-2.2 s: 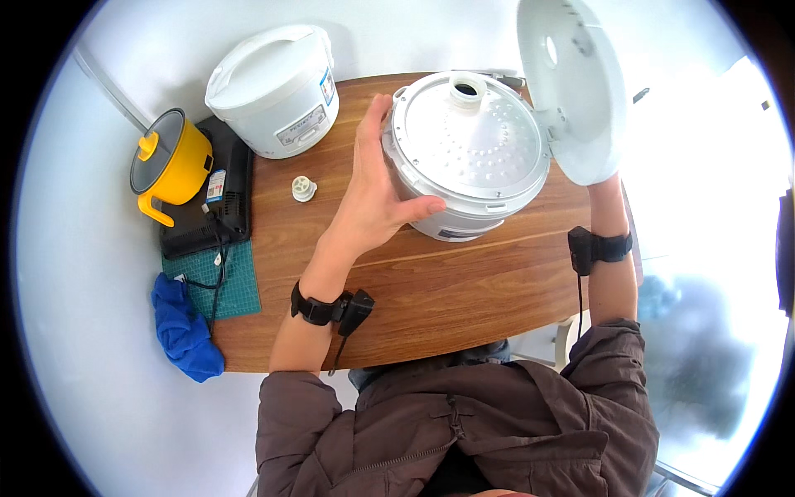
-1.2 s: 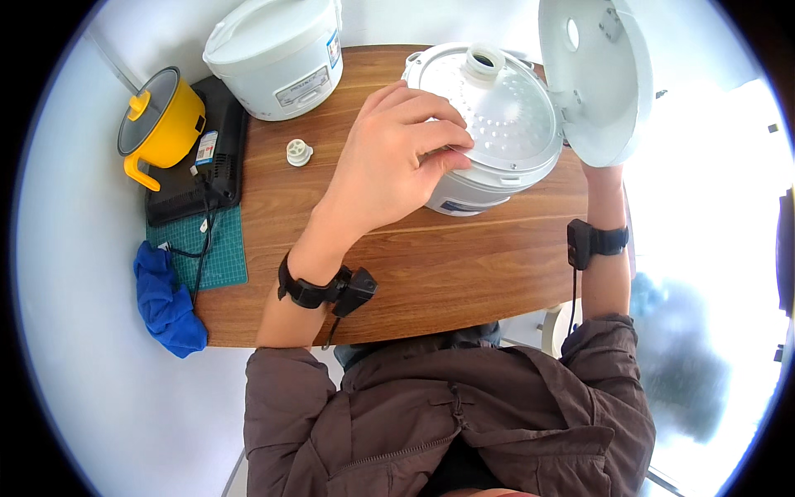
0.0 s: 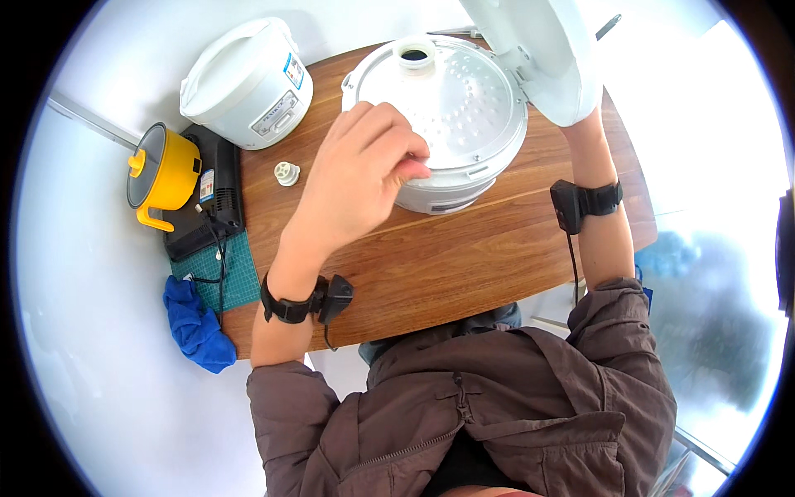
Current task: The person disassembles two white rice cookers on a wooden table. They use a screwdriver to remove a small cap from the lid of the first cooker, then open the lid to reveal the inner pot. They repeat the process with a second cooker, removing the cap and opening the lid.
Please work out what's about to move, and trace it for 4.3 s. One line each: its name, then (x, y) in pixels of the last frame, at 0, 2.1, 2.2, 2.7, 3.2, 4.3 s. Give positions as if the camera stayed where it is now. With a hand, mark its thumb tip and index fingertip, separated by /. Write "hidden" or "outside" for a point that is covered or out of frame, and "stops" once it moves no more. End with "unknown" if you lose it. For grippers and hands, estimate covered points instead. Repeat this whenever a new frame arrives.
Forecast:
white floral rice cooker with hinged lid: (437, 134) (442, 147) (443, 150) (414, 160) (422, 177) (409, 152)
round dimpled metal inner lid: (439, 106) (457, 113) (455, 115) (431, 125) (429, 204) (391, 114)
screwdriver with stars-and-stripes handle: hidden hidden hidden hidden (506, 31) (492, 111)
left hand: (420, 168)/(418, 152) (359, 152)/(374, 142) (361, 158)/(380, 148) (338, 179)/(359, 173) (340, 212)/(361, 203) (365, 157)/(368, 150)
right hand: (564, 40)/(545, 24) (552, 32)/(541, 13) (551, 29)/(540, 10) (518, 19)/(497, 1) (459, 51)/(455, 27) (484, 117)/(492, 103)

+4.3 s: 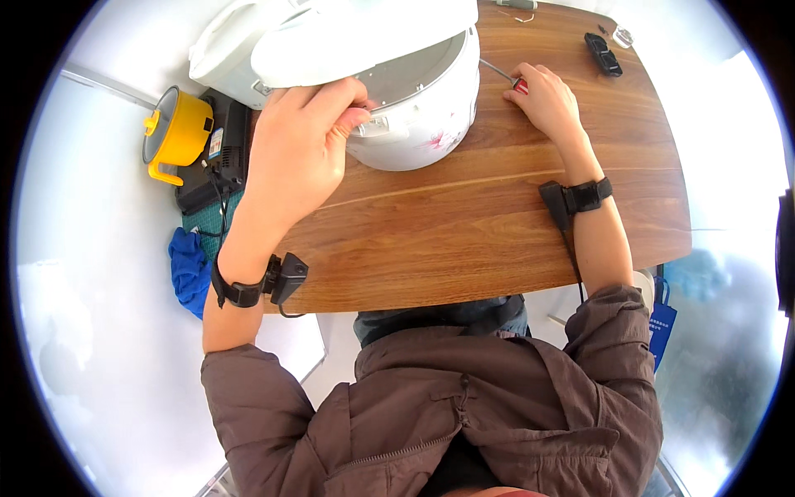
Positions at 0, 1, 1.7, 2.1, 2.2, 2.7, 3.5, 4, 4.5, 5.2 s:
white floral rice cooker with hinged lid: (407, 106) (403, 102) (406, 113) (404, 116) (404, 109) (385, 90) (376, 91) (379, 95) (370, 104) (364, 118)
round dimpled metal inner lid: (404, 75) (415, 60) (399, 51) (399, 51) (399, 51) (399, 51) (399, 51) (399, 51) (400, 48) (406, 46)
screwdriver with stars-and-stripes handle: (519, 84) (516, 100) (524, 103) (537, 113) (537, 112) (528, 106) (527, 105) (506, 122) stops
left hand: (359, 110)/(362, 102) (361, 98)/(366, 88) (355, 90)/(375, 61) (329, 48)/(318, 21) (319, 17)/(296, 3) (287, 11)/outside (309, 19)/(258, 0) (315, 24)/(262, 6) (332, 35)/(277, 9) (342, 100)/(287, 72)
right hand: (510, 90)/(519, 77) (514, 60)/(518, 48) (520, 102)/(533, 85) (542, 130)/(551, 111) (543, 128)/(551, 109) (535, 121)/(540, 105) (526, 132)/(537, 99) (545, 84)/(549, 66) (418, 100)/(401, 83) (421, 87)/(406, 81)

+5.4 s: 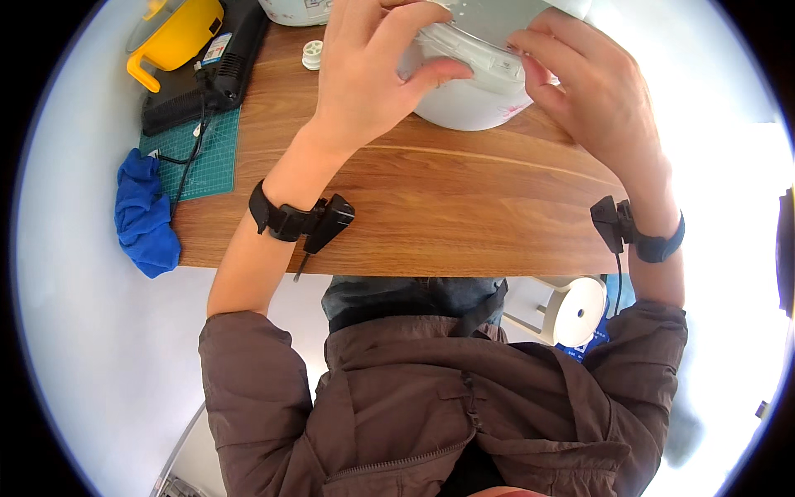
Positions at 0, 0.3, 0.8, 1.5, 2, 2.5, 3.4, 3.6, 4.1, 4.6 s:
white floral rice cooker with hinged lid: (472, 62) (478, 65) (479, 70) (473, 74) (475, 74) (468, 74) (479, 70) (481, 68) (467, 65) (488, 47)
round dimpled metal inner lid: (491, 22) (491, 31) (502, 34) (500, 37) (494, 39) (492, 38) (486, 40) (482, 48) (475, 29) outside
left hand: (461, 64)/(445, 12) (474, 69)/(461, 14) (474, 68)/(467, 17) (456, 45)/(473, 23) (447, 36)/(464, 20) (448, 35)/(463, 17) (460, 46)/(468, 18) (461, 51)/(466, 22) (458, 82)/(401, 7) outside
right hand: (536, 66)/(533, 48) (526, 66)/(516, 39) (523, 64)/(518, 42) (547, 72)/(528, 42) (545, 69)/(541, 44) (543, 74)/(538, 44) (525, 68)/(528, 50) (522, 68)/(527, 51) (536, 59)/(541, 37) (574, 15)/outside

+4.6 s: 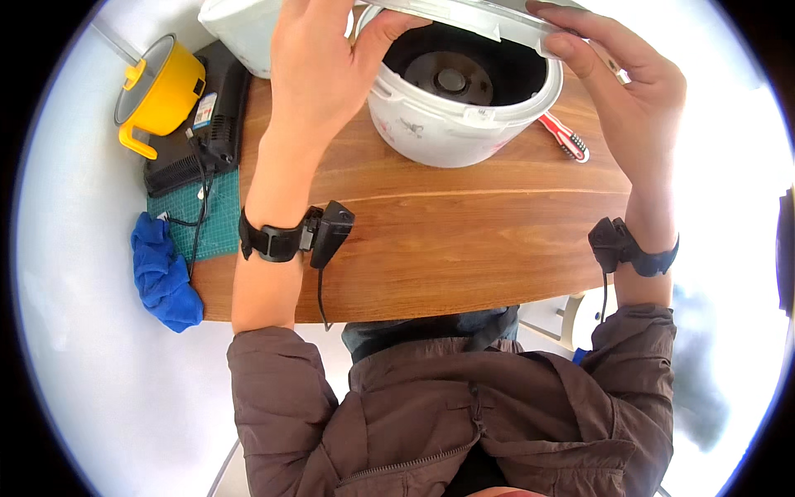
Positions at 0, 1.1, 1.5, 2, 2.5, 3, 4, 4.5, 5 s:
white floral rice cooker with hinged lid: (462, 93) (456, 75) (453, 74) (455, 73) (457, 77) (459, 74) (472, 47) (469, 34) (468, 37)
round dimpled metal inner lid: (466, 12) outside outside outside outside outside outside outside (409, 2)
right hand: (551, 40)/(548, 15) outside outside outside outside (570, 59)/(553, 44) (546, 38)/(529, 33) (537, 16)/(522, 14) (552, 73)/(573, 47)

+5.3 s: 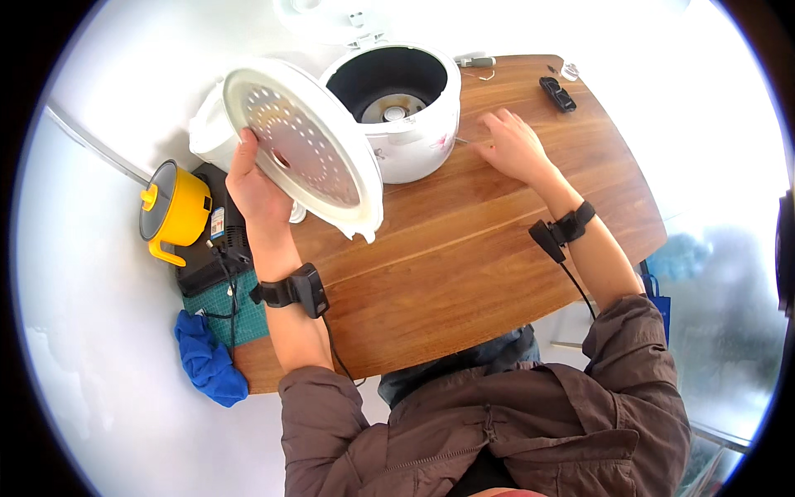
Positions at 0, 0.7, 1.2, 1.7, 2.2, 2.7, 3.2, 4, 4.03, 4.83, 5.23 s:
white floral rice cooker with hinged lid: (395, 114) (395, 114) (426, 118) (500, 94) (474, 92) stops
round dimpled metal inner lid: (302, 147) (288, 131) (286, 132) (304, 119) (353, 135) (399, 185) (393, 194) stops
screwdriver with stars-and-stripes handle: (478, 145) (439, 110) (467, 130) (522, 97) (541, 127) (487, 138) (447, 147) (432, 106) (432, 106) (421, 150) (440, 150)
left hand: (243, 129)/(262, 111) (232, 135)/(246, 114) (231, 133)/(246, 114) (235, 128)/(250, 114) (289, 117)/(302, 117) (396, 205)/(400, 205) (402, 236)/(413, 213) (411, 236)/(417, 204) (410, 231)/(415, 201) (330, 185)/(338, 172) (342, 189)/(345, 175)
right hand: (474, 140)/(485, 122) (445, 139)/(429, 97) (471, 149)/(470, 127) (518, 115)/(522, 96) (521, 112)/(518, 88) (481, 154)/(469, 110) (447, 167)/(442, 130) (455, 121)/(449, 93) (455, 117)/(448, 89) (439, 132)/(430, 90) (448, 129)/(448, 97)

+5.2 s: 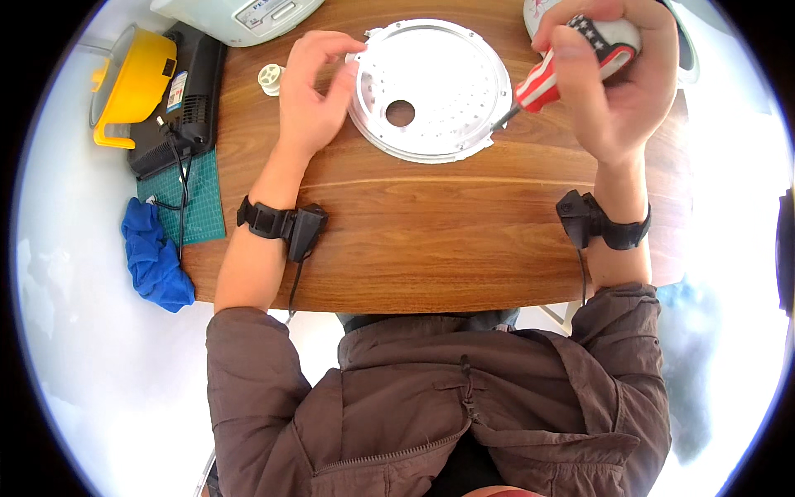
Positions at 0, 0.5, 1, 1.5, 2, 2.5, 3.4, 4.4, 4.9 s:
round dimpled metal inner lid: (429, 91) (421, 89) (418, 91) (419, 92) (420, 88) (421, 89) (424, 87) (426, 87) (407, 107)
screwdriver with stars-and-stripes handle: (556, 75) (508, 97) (503, 103) (498, 102) (485, 106) (467, 106) (483, 86) (485, 90) (498, 106)
left hand: (349, 65)/(359, 46) (422, 159)/(435, 137) (419, 157)/(436, 138) (423, 156)/(434, 139) (426, 153)/(434, 140) (426, 150)/(433, 137) (421, 150)/(432, 137) (426, 153)/(438, 124) (455, 175)/(467, 155)
right hand: (566, 46)/(597, 4) (486, 62)/(533, 41) (481, 67)/(531, 43) (471, 88)/(522, 42) (525, 185)/(507, 66) (498, 159)/(473, 64) (477, 97)/(458, 17) (464, 104)/(460, 6) (493, 122)/(468, 28)

